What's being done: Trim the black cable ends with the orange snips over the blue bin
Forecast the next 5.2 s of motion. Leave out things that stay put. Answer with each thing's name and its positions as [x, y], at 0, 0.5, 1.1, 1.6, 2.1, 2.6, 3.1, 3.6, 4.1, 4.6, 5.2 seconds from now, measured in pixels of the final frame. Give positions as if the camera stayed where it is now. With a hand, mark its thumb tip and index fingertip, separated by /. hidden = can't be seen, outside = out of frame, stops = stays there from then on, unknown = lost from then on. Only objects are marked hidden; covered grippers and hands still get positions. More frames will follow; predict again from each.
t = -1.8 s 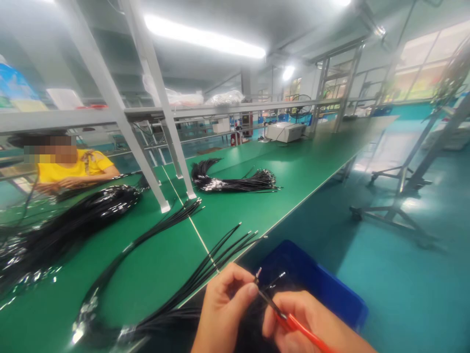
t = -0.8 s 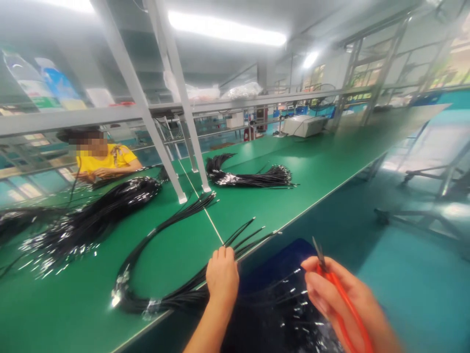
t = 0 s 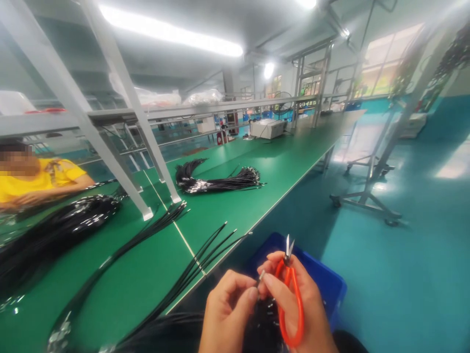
orange-handled snips: [289, 290] [285, 288] [281, 291] [279, 288] [278, 285] [279, 288] [263, 304] [256, 315] [258, 311] [262, 312] [267, 310]
black cable: [258, 284] [256, 290] [248, 289] [248, 283] [246, 283] [246, 287] [243, 287] [235, 280] [240, 278] [239, 277] [244, 274]
left hand: [259, 283]/[261, 292] [257, 286]/[255, 293] [247, 274]/[247, 286] [247, 276]/[245, 271] [251, 290]/[247, 294] [252, 291]/[244, 298] [247, 289]/[241, 296] [238, 281]/[236, 284] [241, 281]/[242, 282] [240, 278]/[241, 280] [243, 278]/[246, 281]
right hand: [263, 270]/[270, 261] [260, 275]/[262, 268] [257, 280]/[258, 273] [255, 275]/[258, 269] [252, 270]/[258, 261] [254, 274]/[259, 266] [253, 288]/[244, 291] [232, 316]/[239, 325] [233, 310]/[242, 320] [238, 320]/[247, 326] [248, 314]/[255, 316]

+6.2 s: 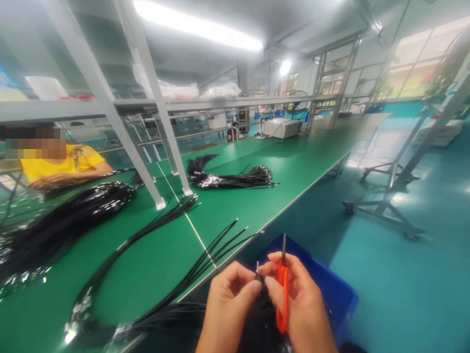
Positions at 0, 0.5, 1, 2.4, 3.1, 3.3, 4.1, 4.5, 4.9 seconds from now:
orange-handled snips: [283, 284] [279, 285] [272, 304] [278, 315] [279, 293] [279, 287] [292, 287] [302, 289] [288, 295]
black cable: [259, 278] [260, 278] [250, 273] [247, 277] [257, 288] [257, 286] [258, 282] [264, 281] [266, 279]
left hand: [262, 284]/[255, 289] [264, 282]/[257, 291] [254, 278]/[250, 285] [250, 280]/[249, 284] [262, 291]/[259, 296] [261, 289]/[259, 297] [260, 282]/[254, 291] [268, 286]/[257, 293] [269, 284]/[258, 292]
right hand: [264, 273]/[271, 259] [263, 272]/[268, 260] [262, 289]/[259, 276] [259, 336]/[263, 326] [256, 286]/[259, 271] [260, 279]/[259, 266] [271, 275]/[268, 260] [279, 269]/[277, 259] [262, 287]/[268, 269]

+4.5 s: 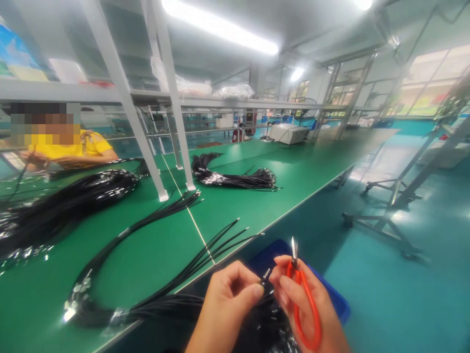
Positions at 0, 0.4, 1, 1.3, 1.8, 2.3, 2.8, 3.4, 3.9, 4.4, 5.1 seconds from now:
orange-handled snips: [300, 292] [286, 297] [293, 293] [314, 292] [297, 293] [297, 295] [288, 301] [298, 309] [285, 308] [282, 314] [305, 286]
black cable: [263, 281] [265, 279] [265, 281] [271, 286] [272, 283] [267, 281] [269, 281] [255, 275] [252, 278] [253, 278] hidden
black cable: [240, 242] [240, 242] [240, 242] [240, 242] [240, 242] [240, 242] [240, 242] [240, 242] [240, 242] [240, 242] [226, 255]
left hand: [266, 286]/[254, 292] [267, 284]/[256, 291] [267, 288]/[255, 293] [264, 285]/[275, 297] [266, 281]/[274, 294] [264, 281]/[261, 294] [260, 280]/[268, 294] [252, 277]/[249, 281] [256, 280]/[245, 284] [254, 281]/[245, 284] [216, 260]/[219, 259]
right hand: [279, 271]/[277, 261] [261, 286]/[266, 270] [272, 277]/[272, 266] [291, 269]/[289, 264] [276, 272]/[280, 266] [273, 277]/[280, 266] [271, 273]/[281, 263] [275, 317]/[274, 301] [273, 317]/[262, 309] [263, 325]/[269, 309] [279, 277]/[288, 264]

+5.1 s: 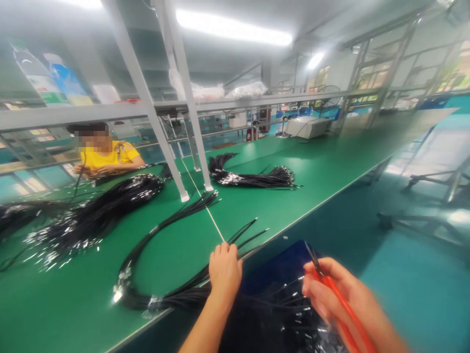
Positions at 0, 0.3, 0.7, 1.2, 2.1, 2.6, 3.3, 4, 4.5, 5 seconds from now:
orange-handled snips: [332, 291] [359, 292] [340, 306] [349, 298] [329, 301] [321, 306] [320, 299] [308, 291] [298, 297] [301, 306]
black cable: [245, 254] [284, 256] [298, 286] [297, 289] [292, 290] [289, 287] [287, 283] [278, 277] [279, 279] [271, 273]
left hand: [236, 258]/[239, 257] [263, 260]/[269, 261] [293, 288]/[291, 297] [300, 297]/[290, 307] [299, 294]/[287, 296] [291, 275]/[288, 286] [276, 276]/[285, 273] [284, 282]/[278, 290] [286, 282]/[277, 289] [275, 275]/[273, 280]
right hand: [302, 280]/[312, 267] [327, 260]/[336, 257] [311, 275]/[323, 268] [317, 269]/[329, 263] [300, 276]/[305, 273] [295, 281]/[299, 276] [294, 273]/[299, 273] [283, 266]/[293, 260] [283, 274]/[287, 266] [288, 284]/[289, 281]

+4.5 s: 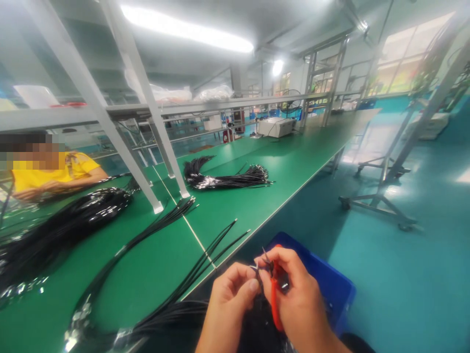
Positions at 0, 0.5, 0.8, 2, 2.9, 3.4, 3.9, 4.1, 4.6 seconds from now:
orange-handled snips: [275, 288] [278, 297] [269, 310] [273, 307] [285, 280] [278, 282] [295, 280] stops
black cable: [258, 276] [250, 271] [241, 267] [249, 269] [259, 269] [260, 273] [270, 276] stops
left hand: [263, 278]/[256, 286] [254, 273]/[253, 278] [246, 267]/[245, 271] [251, 271]/[250, 274] [256, 273]/[258, 279] [261, 274]/[265, 286] [264, 280]/[268, 288] [268, 281]/[270, 292] [269, 279]/[269, 295]
right hand: [261, 269]/[264, 261] [266, 279]/[266, 276] [248, 316]/[255, 308] [251, 311]/[258, 304] [264, 265]/[274, 256] [258, 275]/[268, 258] [275, 267]/[284, 255] stops

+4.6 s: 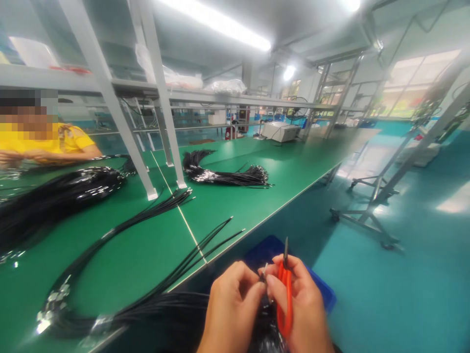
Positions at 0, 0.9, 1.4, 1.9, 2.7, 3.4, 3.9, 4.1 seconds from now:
orange-handled snips: [285, 286] [283, 303] [280, 298] [276, 302] [272, 287] [272, 285] [272, 290] [268, 296]
black cable: [262, 278] [245, 268] [247, 272] [247, 271] [249, 275] [248, 274] [254, 275] [254, 275]
left hand: [259, 281]/[257, 296] [245, 270]/[244, 276] [250, 275]/[244, 279] [249, 274]/[243, 281] [253, 278]/[244, 288] [253, 274]/[245, 290] [251, 278]/[250, 290] [249, 280]/[251, 292]
right hand: [265, 269]/[275, 262] [269, 312]/[262, 292] [271, 302]/[257, 304] [252, 306]/[260, 300] [249, 272]/[256, 261] [253, 273]/[257, 262] [256, 267]/[264, 262] [260, 270]/[264, 263]

